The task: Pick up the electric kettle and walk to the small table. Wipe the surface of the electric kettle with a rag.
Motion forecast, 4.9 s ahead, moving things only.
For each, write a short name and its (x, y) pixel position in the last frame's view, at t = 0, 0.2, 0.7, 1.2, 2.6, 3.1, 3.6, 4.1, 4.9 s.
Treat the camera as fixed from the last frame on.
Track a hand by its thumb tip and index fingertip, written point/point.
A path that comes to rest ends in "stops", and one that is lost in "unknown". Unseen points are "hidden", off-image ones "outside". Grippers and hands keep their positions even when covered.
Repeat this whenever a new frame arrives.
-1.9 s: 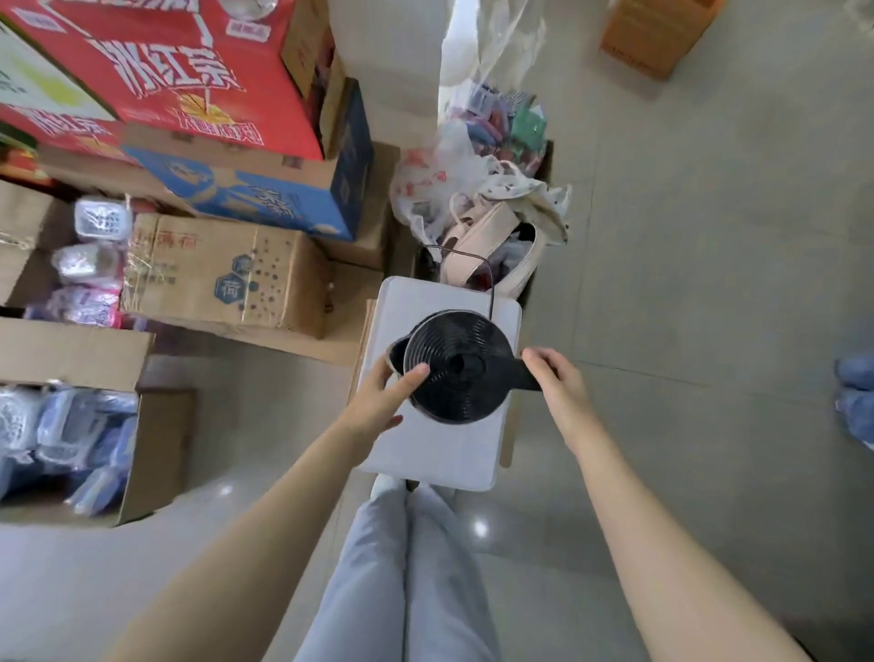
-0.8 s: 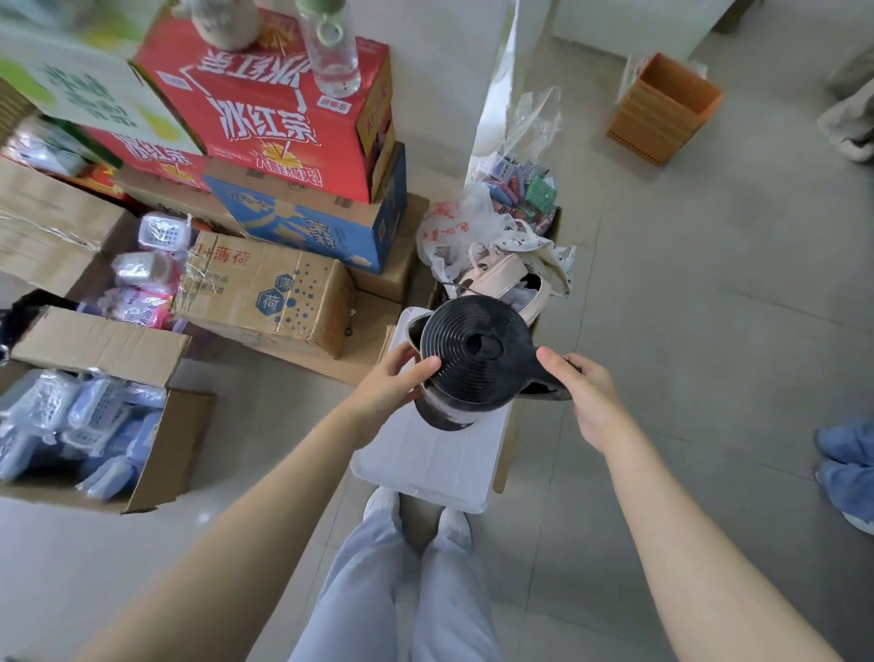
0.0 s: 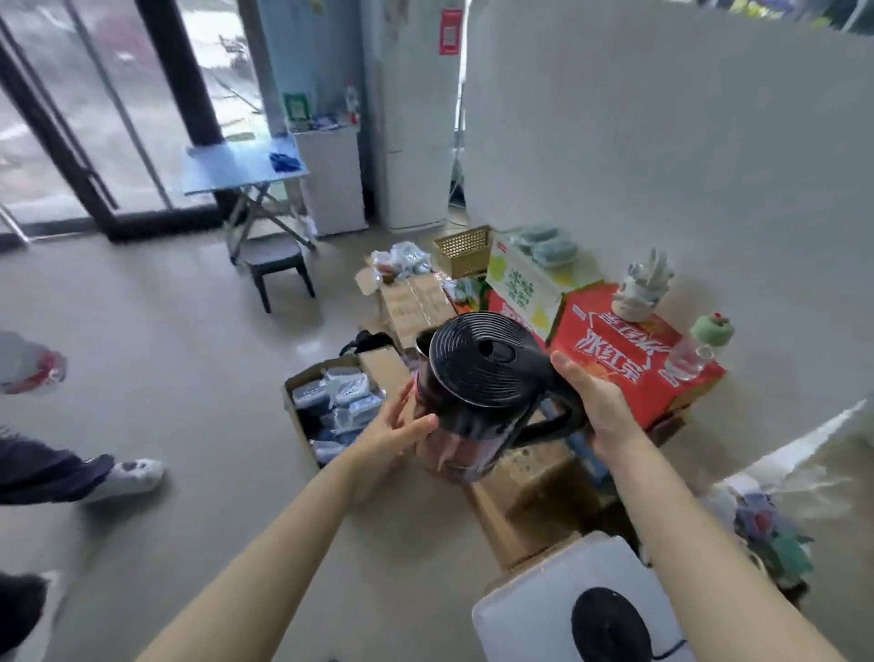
black and red electric kettle: (475, 394) (345, 344) (178, 253) (97, 167) (157, 76) (179, 81) (216, 124) (223, 136) (223, 139)
left hand: (438, 420)/(423, 380) (308, 372)/(295, 339) (143, 268)/(140, 254) (70, 176)/(60, 158) (143, 79)/(146, 84) (169, 84)/(169, 90) (211, 134)/(204, 130) (217, 140)/(211, 136) (219, 147)/(210, 144)
right hand: (552, 354)/(539, 382) (394, 290)/(400, 316) (217, 194)/(227, 212) (138, 123)/(140, 136) (174, 58)/(177, 65) (191, 61)/(198, 75) (226, 102)/(232, 115) (235, 114)/(238, 123) (268, 153)/(270, 154)

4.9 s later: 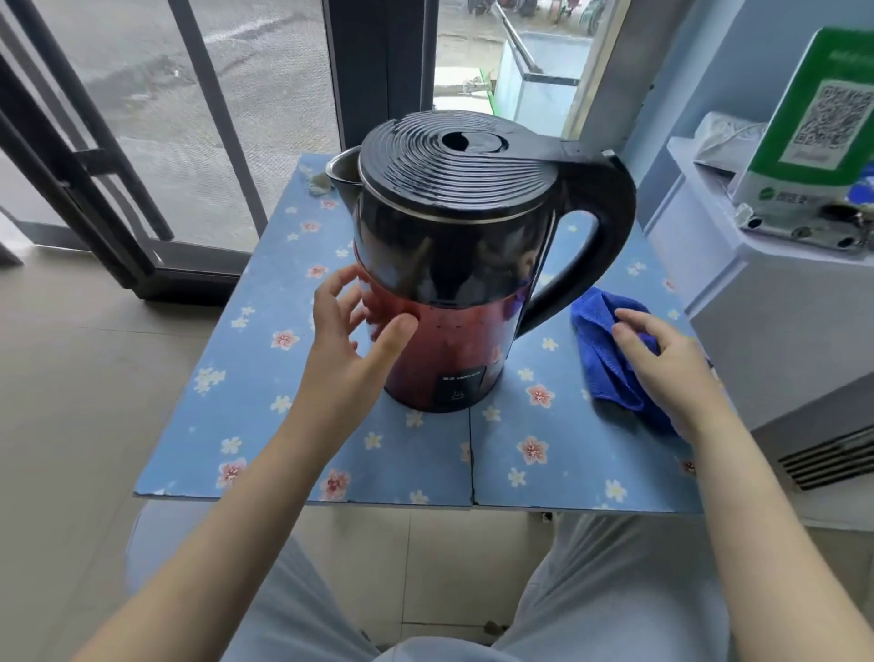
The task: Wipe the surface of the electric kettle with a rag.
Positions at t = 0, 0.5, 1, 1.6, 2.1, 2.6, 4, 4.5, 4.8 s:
black and red electric kettle: (451, 262) (462, 241) (472, 224) (470, 211) (462, 211) (464, 211) (450, 202) stops
blue rag: (617, 355) (625, 344) (605, 331) (565, 292) (522, 277) (495, 321) (503, 129) (491, 286) (479, 299)
left hand: (409, 316)/(370, 268) (445, 286)/(368, 250) (445, 217)/(421, 136) (462, 199)/(414, 115) (442, 179)/(412, 114) (445, 176)/(413, 115) (447, 178)/(416, 111) (455, 170)/(409, 116) (422, 178)/(402, 106)
right hand: (615, 325)/(610, 314) (596, 345)/(587, 331) (586, 319)/(572, 304) (591, 260)/(564, 253) (541, 238)/(547, 198) (505, 299)/(504, 276) (507, 117)/(487, 92) (498, 268)/(486, 262) (499, 265)/(498, 238)

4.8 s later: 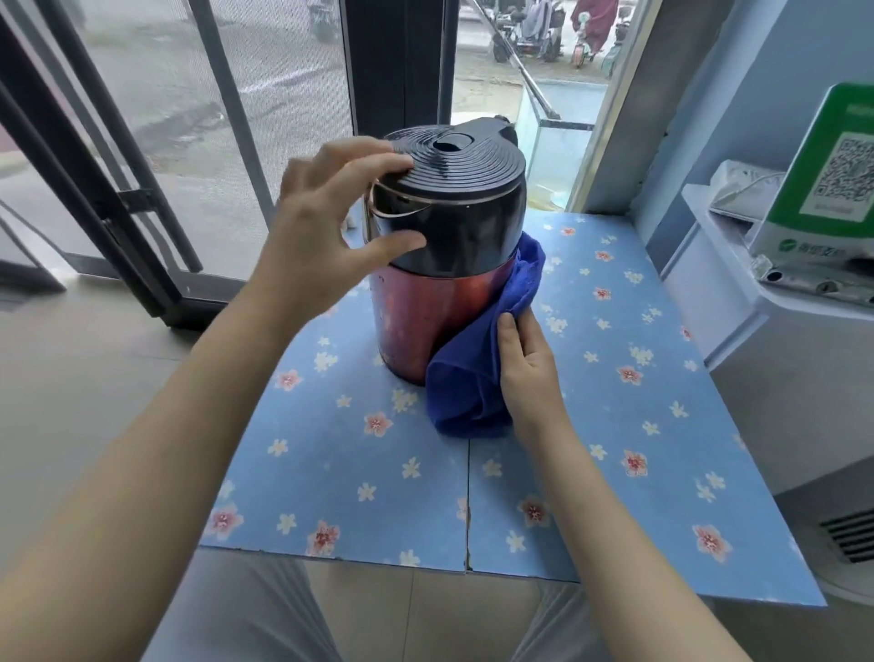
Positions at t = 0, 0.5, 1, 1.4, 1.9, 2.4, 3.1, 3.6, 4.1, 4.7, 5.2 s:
black and red electric kettle: (444, 252) (450, 256) (459, 260) (455, 260) (465, 262) (461, 262) (445, 261) (445, 261) (443, 263) (439, 265) (435, 262)
blue rag: (482, 345) (503, 322) (511, 337) (501, 334) (495, 332) (477, 369) (472, 369) (476, 355) (456, 367) (441, 386) (443, 364)
left hand: (419, 232)/(402, 163) (455, 234)/(415, 180) (496, 244)/(443, 182) (464, 247)/(423, 183) (503, 254)/(455, 186) (495, 233)/(448, 180) (494, 220)/(443, 179) (475, 227)/(446, 172) (476, 225)/(446, 175) (461, 224)/(442, 169) (464, 226)/(449, 167)
right hand: (501, 313)/(502, 285) (501, 293)/(529, 250) (502, 332)/(511, 308) (480, 323)/(510, 280) (503, 273)/(555, 243) (498, 314)/(531, 280) (495, 307)/(516, 282) (497, 296)/(516, 269) (479, 303)/(493, 305) (457, 348)/(468, 358) (460, 274)/(491, 330)

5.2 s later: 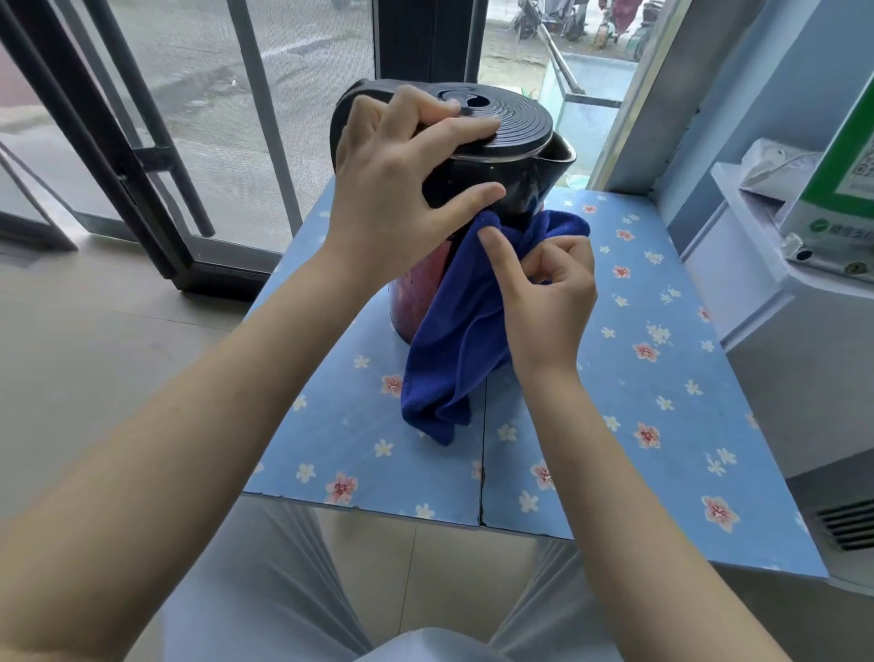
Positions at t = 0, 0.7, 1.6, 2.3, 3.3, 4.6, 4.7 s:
black and red electric kettle: (467, 218) (454, 218) (460, 214) (452, 207) (445, 209) (445, 204) (441, 203)
blue rag: (467, 324) (459, 347) (464, 306) (439, 320) (428, 312) (409, 319) (409, 334)
left hand: (500, 181)/(487, 121) (393, 95)/(362, 49) (380, 118)/(362, 125) (388, 126)/(358, 143) (378, 130)/(353, 157) stops
right hand: (491, 233)/(517, 292) (493, 275)/(522, 288) (492, 240)/(519, 238) (461, 278)/(478, 269) (432, 281)/(452, 248) (418, 278)/(428, 257) (422, 301)/(430, 280)

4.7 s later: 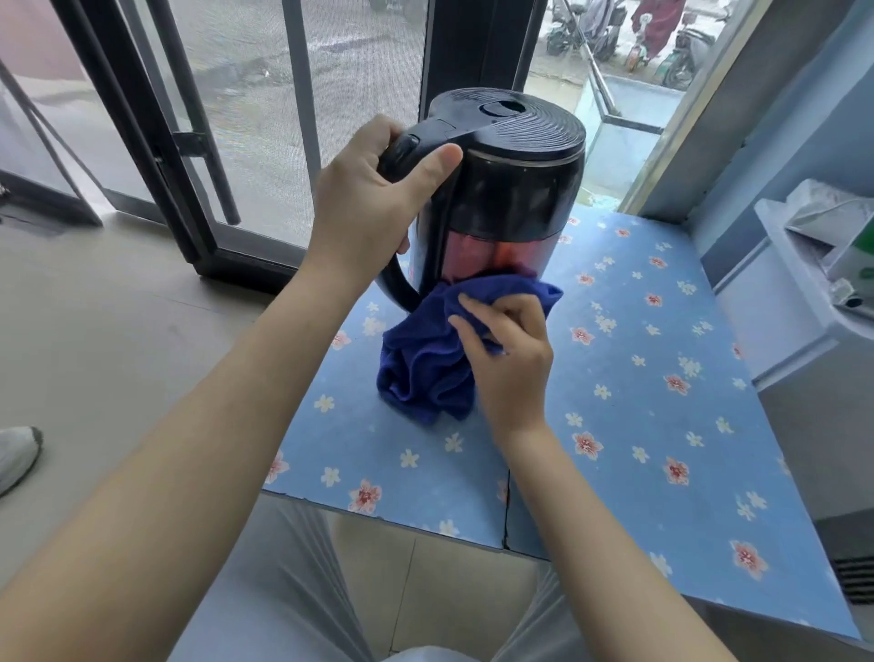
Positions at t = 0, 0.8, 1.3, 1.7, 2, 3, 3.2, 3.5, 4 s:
black and red electric kettle: (496, 218) (496, 216) (497, 224) (488, 225) (484, 224) (492, 231) (487, 230) (476, 229) (472, 236)
blue rag: (444, 345) (446, 355) (460, 364) (500, 352) (506, 346) (497, 358) (498, 356) (510, 317) (499, 355)
left hand: (447, 146)/(409, 171) (445, 146)/(408, 170) (431, 129)/(416, 150) (402, 109)/(445, 109) (477, 117)/(467, 98) (492, 133)/(476, 119) (472, 128)/(481, 105) (448, 125)/(448, 102) (415, 110)/(436, 105)
right hand: (460, 314)/(470, 293) (482, 323)/(494, 315) (520, 314)/(534, 308) (529, 294)/(549, 277) (547, 263)/(564, 229) (537, 277)/(548, 243) (540, 280)/(547, 240) (553, 258)/(578, 202) (530, 286)/(550, 239)

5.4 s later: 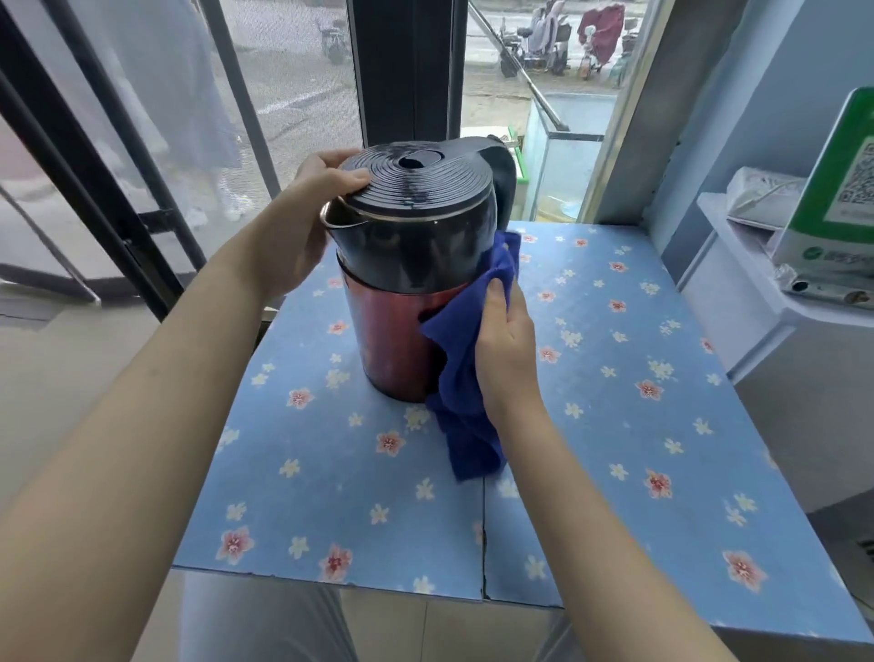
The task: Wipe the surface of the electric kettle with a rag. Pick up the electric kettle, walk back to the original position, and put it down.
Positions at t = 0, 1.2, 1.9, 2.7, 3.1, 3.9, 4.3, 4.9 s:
black and red electric kettle: (415, 270) (405, 288) (404, 278) (411, 284) (414, 287) (432, 285) stops
blue rag: (467, 355) (474, 256) (464, 215) (452, 224) (457, 218) (551, 413) (552, 408) (570, 409)
left hand: (370, 188)/(370, 166) (360, 190)/(358, 167) (363, 217)/(349, 166) (376, 187)/(364, 189) (375, 190)/(373, 203) (379, 191)/(387, 203) (382, 220)/(385, 206) (427, 328)/(365, 272)
right hand: (496, 279)/(496, 254) (469, 188)/(450, 149) (411, 152)/(379, 144) (431, 180)/(402, 157) (427, 169)/(408, 164) (531, 391)/(528, 352) (534, 395)/(532, 356) (534, 193)/(532, 171)

